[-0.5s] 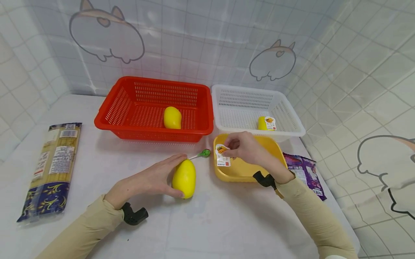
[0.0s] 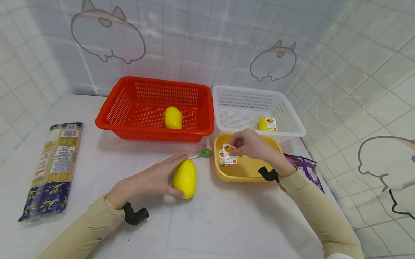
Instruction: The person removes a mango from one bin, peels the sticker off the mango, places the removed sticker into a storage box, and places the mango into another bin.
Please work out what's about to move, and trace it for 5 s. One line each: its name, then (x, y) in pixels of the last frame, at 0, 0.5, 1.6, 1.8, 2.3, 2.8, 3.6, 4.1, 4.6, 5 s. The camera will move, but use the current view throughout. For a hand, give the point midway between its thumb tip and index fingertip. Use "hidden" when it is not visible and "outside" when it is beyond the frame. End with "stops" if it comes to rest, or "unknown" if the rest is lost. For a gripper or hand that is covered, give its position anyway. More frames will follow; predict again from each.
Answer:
white mango label sticker: (230, 155) (236, 155) (238, 158) stops
right hand: (224, 153) (231, 154) (232, 157) (232, 158) (232, 158) (233, 157) (235, 158) stops

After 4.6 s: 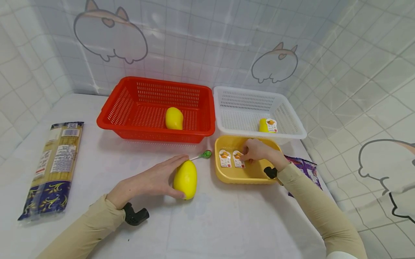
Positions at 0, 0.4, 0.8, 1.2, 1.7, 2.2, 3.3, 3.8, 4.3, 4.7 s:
right hand: (236, 159) (237, 159) (239, 158) (236, 158) (227, 160) (212, 162) (182, 173) stops

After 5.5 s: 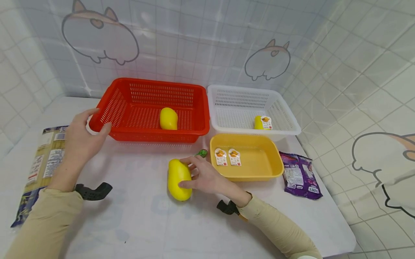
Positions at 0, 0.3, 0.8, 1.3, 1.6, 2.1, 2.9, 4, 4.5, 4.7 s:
yellow mango: (180, 180) (180, 180) (179, 180) (179, 181) (179, 181) (178, 181) (177, 177) (177, 163) (178, 153) (178, 149)
right hand: (172, 174) (172, 175) (171, 175) (171, 176) (170, 176) (169, 176) (169, 171) (169, 156) (170, 146) (170, 141)

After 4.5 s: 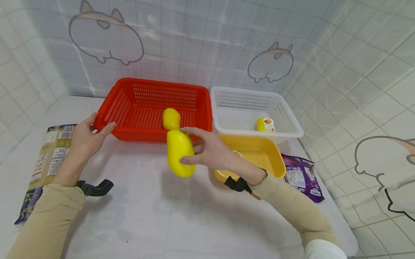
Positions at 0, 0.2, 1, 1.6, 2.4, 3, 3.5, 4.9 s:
yellow mango: (181, 153) (181, 149) (182, 134) (181, 128) (182, 118) (182, 111) (183, 110) (188, 116)
right hand: (173, 146) (173, 141) (173, 125) (174, 119) (174, 108) (174, 101) (175, 101) (179, 108)

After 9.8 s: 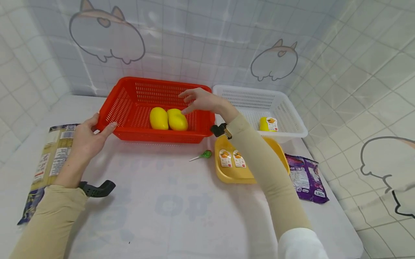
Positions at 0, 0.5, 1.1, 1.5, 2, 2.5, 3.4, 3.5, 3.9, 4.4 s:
right hand: (173, 104) (181, 108) (190, 111) (201, 113) (221, 109) (236, 110) (257, 113) (258, 114) (265, 117) (268, 120)

